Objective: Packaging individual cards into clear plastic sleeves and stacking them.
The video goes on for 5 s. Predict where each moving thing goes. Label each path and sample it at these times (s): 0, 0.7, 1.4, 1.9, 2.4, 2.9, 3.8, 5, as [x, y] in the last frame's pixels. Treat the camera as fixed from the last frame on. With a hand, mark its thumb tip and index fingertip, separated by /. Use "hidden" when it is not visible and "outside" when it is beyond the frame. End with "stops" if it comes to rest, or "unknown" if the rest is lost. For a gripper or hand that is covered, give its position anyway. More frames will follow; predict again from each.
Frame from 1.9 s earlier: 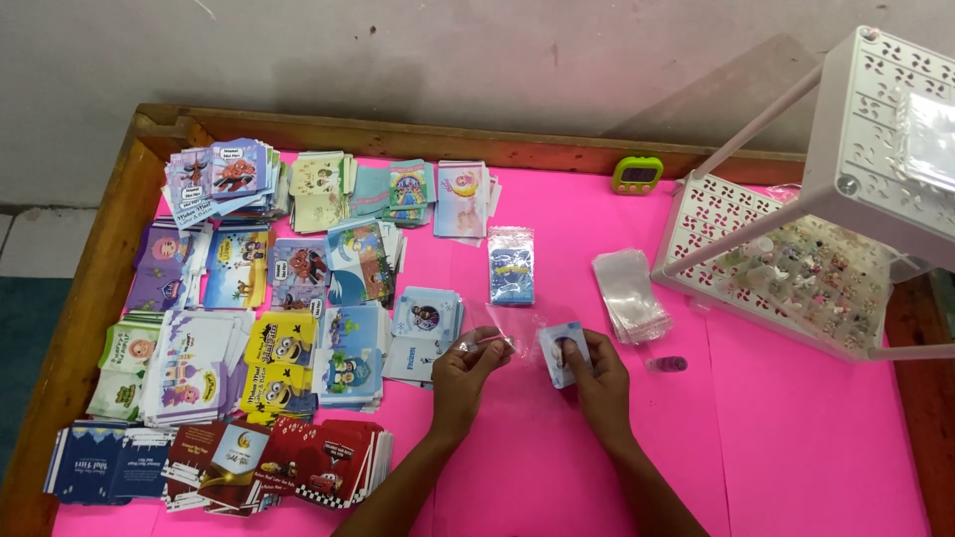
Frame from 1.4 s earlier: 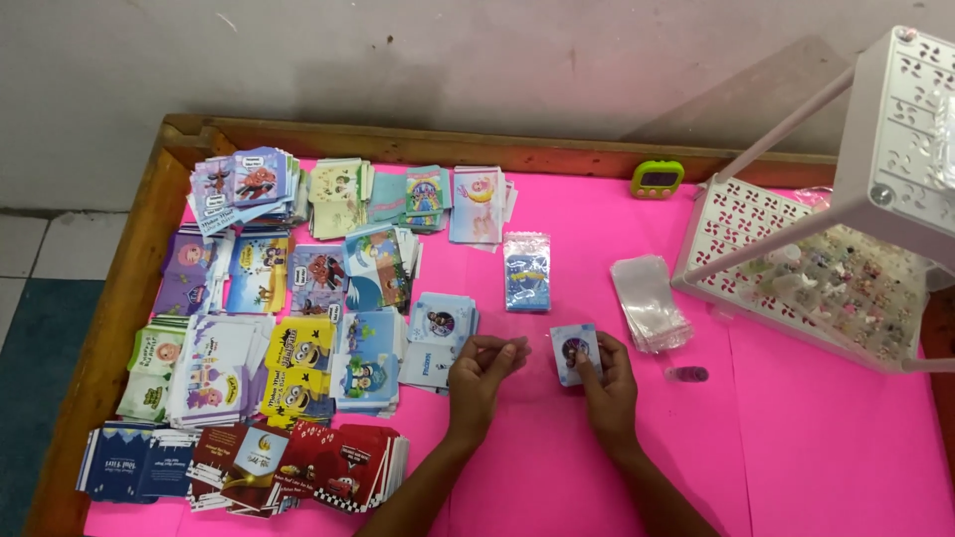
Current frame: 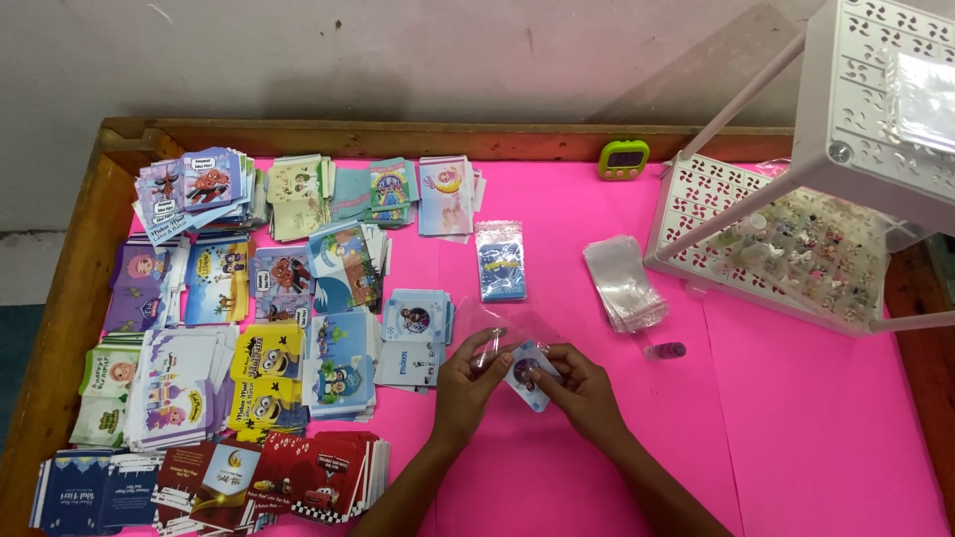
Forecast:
light blue folded cartoon card: [531, 374] [510, 352] [505, 347] [516, 341] [520, 339] [526, 343] [527, 344] [497, 333]
clear plastic sleeve: [492, 330] [504, 345] [508, 350] [516, 344] [523, 344] [529, 346] [533, 346] [513, 332]
left hand: [510, 359]/[504, 329] [517, 359]/[514, 346] [519, 356]/[514, 353] [517, 355]/[509, 338] [507, 357]/[500, 341] [510, 360]/[504, 341] [497, 350]/[496, 343] [487, 347]/[483, 335]
right hand: [534, 376]/[534, 356] [537, 369]/[536, 352] [537, 372]/[538, 350] [543, 364]/[537, 361] [542, 369]/[544, 368] [548, 365]/[549, 362] [546, 370]/[556, 368] [558, 357]/[555, 357]

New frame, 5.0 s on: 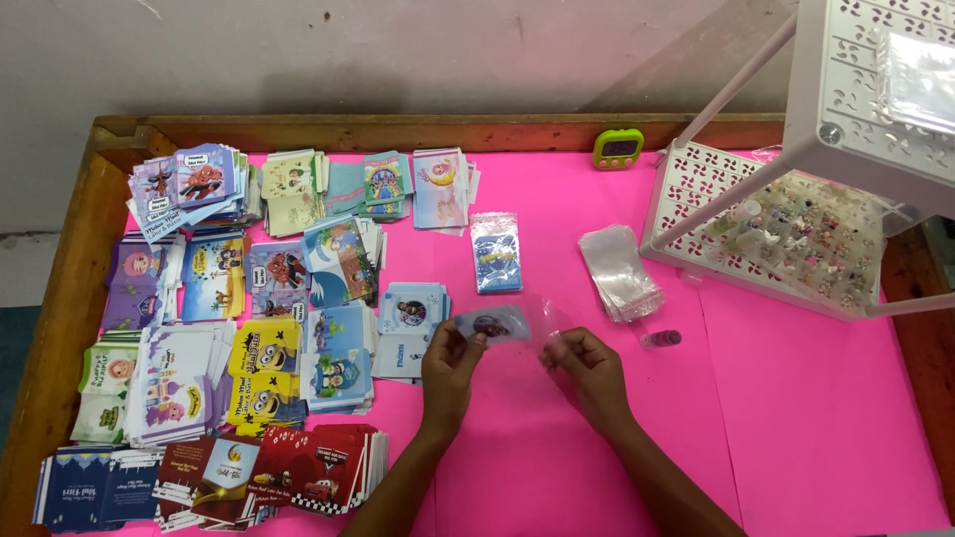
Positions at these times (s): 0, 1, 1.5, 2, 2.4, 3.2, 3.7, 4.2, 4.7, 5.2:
light blue folded cartoon card: [492, 324] [527, 337] [521, 332] [534, 335] [524, 324] [499, 259] [491, 266] stops
clear plastic sleeve: [509, 322] [530, 324] [522, 319] [534, 321] [525, 312] [497, 248] [489, 257] stops
left hand: [483, 337]/[479, 325] [505, 342]/[506, 339] [501, 341]/[503, 339] [525, 360]/[515, 338] [513, 352]/[506, 334] [528, 370]/[521, 357] [524, 375]/[524, 366] [522, 374]/[522, 362] [453, 329]/[432, 311] [435, 326]/[421, 317]
right hand: [554, 346]/[551, 347] [539, 347]/[539, 345] [528, 360]/[532, 349] [532, 361]/[536, 343] [547, 354]/[557, 334] [515, 288]/[527, 277] [504, 291]/[511, 281] [515, 288]/[525, 282] [519, 349]/[530, 343] [534, 371]/[538, 360]

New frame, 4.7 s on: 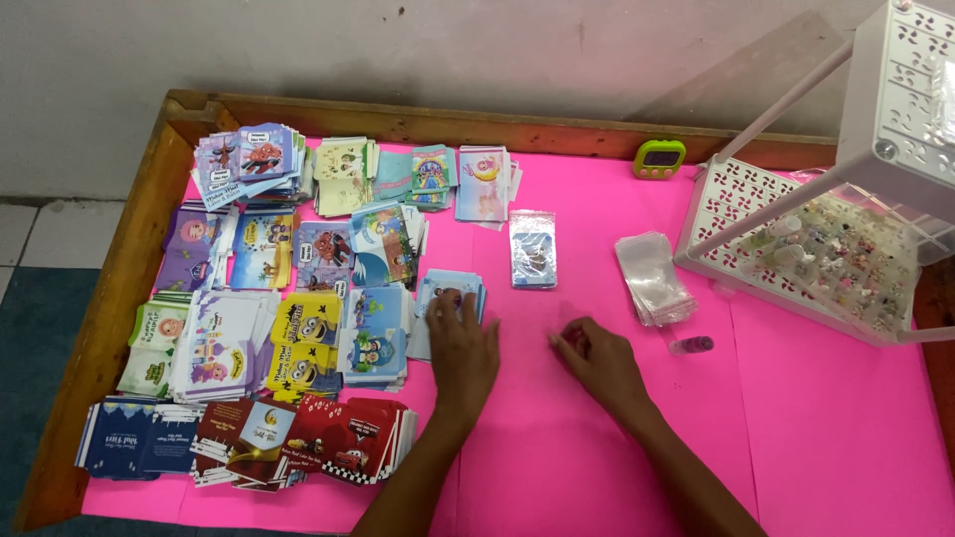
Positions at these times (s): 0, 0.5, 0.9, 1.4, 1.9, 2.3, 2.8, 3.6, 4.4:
unfolded light blue card with white back: [445, 309] [445, 309] [442, 310] [449, 313] [511, 313] [550, 388] [548, 395] [543, 352] [545, 355]
left hand: [492, 316]/[473, 297] [474, 312]/[460, 303] [471, 313]/[457, 310] [484, 319]/[472, 318] [513, 322]/[513, 321] [555, 357]/[545, 365] [554, 361]/[550, 365] [562, 358]/[553, 327] [563, 374]/[570, 342]
right hand: [553, 342]/[563, 338] [566, 364]/[569, 354] [569, 366]/[570, 352] [567, 364]/[570, 353] [572, 361]/[574, 346] [593, 356]/[577, 347] [574, 370]/[567, 368] [582, 357]/[586, 357] [672, 345]/[735, 334]

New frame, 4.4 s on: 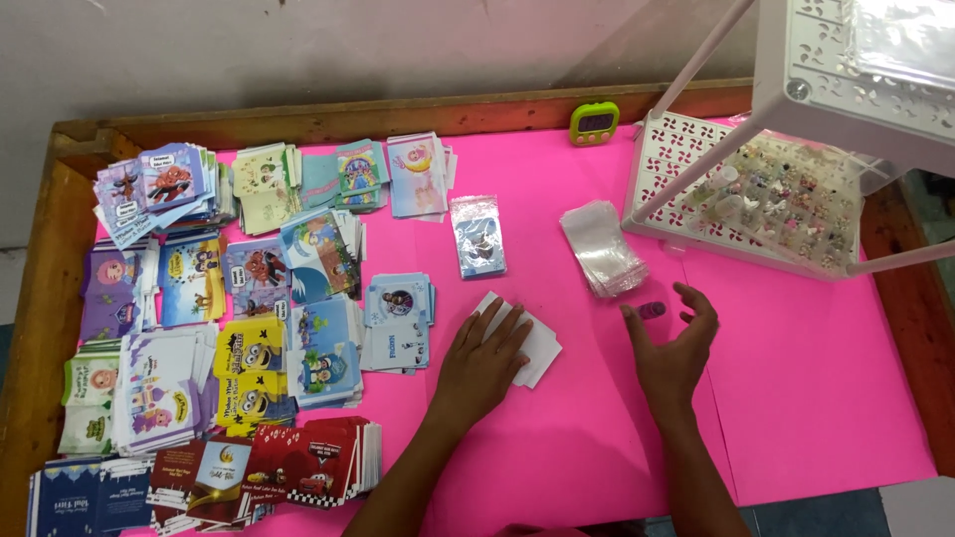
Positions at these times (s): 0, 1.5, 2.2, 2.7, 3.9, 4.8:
small purple glue stick: [648, 310] [547, 335] [534, 323] [544, 391] [536, 329] [539, 393]
left hand: [523, 356]/[527, 323] [511, 370]/[522, 340] [512, 369]/[517, 338] stops
right hand: [626, 313]/[686, 293] [532, 334]/[544, 330] [521, 321]/[530, 317] [528, 388]/[534, 381] [523, 330]/[533, 324] [523, 391]/[530, 387]

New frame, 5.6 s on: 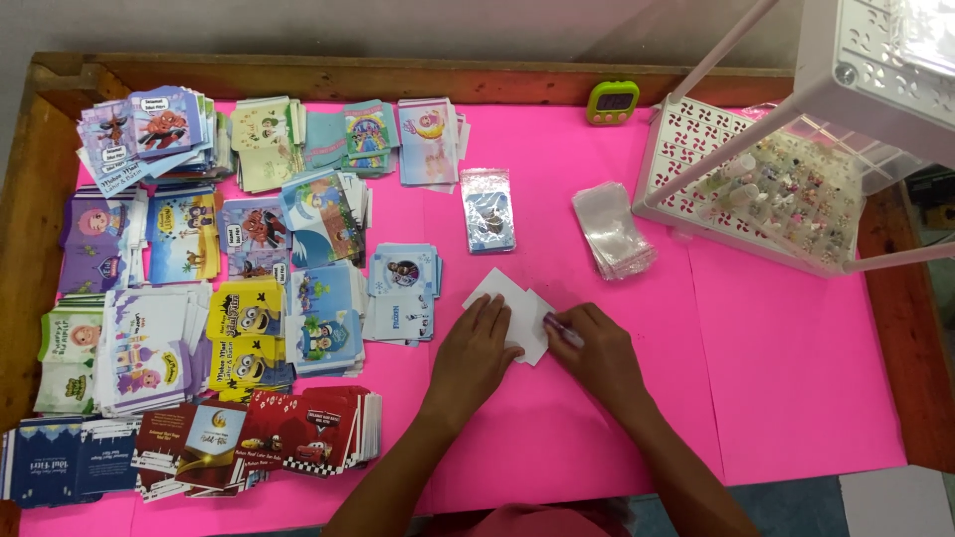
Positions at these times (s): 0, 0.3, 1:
small purple glue stick: [563, 328] [543, 306] [561, 326]
right hand: [544, 329]/[557, 323] [529, 305]/[538, 300] [546, 327]/[556, 323]

